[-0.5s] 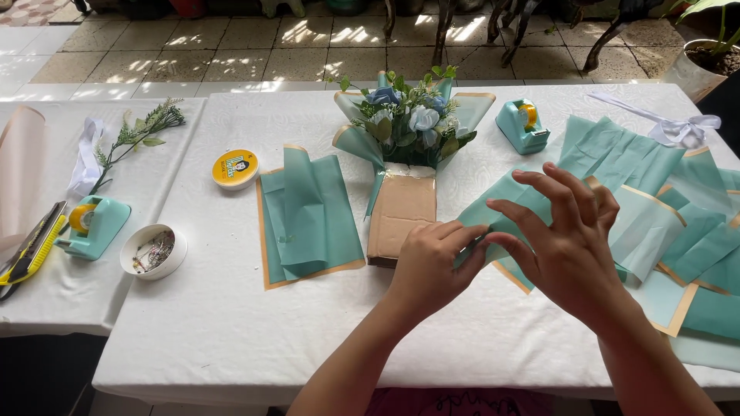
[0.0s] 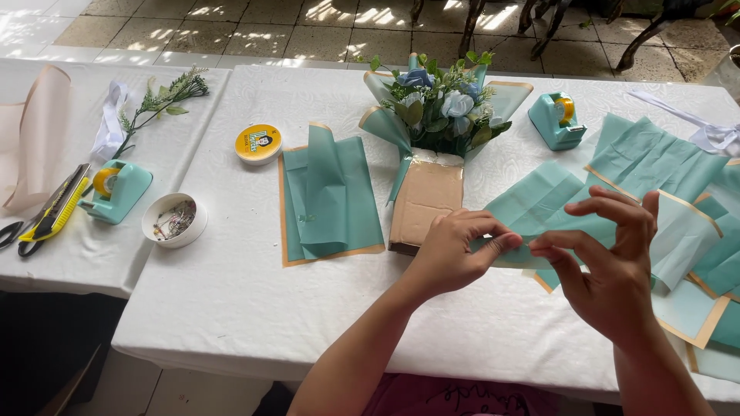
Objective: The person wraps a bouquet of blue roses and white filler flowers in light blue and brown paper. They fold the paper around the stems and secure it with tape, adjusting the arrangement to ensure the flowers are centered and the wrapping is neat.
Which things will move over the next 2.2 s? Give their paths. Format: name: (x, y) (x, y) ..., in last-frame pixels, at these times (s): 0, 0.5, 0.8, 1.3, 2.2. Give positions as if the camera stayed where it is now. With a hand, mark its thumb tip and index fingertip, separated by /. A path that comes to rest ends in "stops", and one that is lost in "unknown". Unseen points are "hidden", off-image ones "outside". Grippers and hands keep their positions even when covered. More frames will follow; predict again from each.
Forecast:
folded teal wrapping paper with gold edge: (534, 213) (528, 190) (532, 207) (555, 235) (551, 221)
left hand: (514, 240)/(514, 249) (482, 200)/(486, 210) (496, 214)/(500, 219) (532, 256)/(527, 230) (507, 235)/(520, 224)
right hand: (543, 239)/(537, 250) (610, 309)/(607, 302) (638, 303)/(654, 267) (562, 265)/(558, 270) (622, 331)/(633, 287)

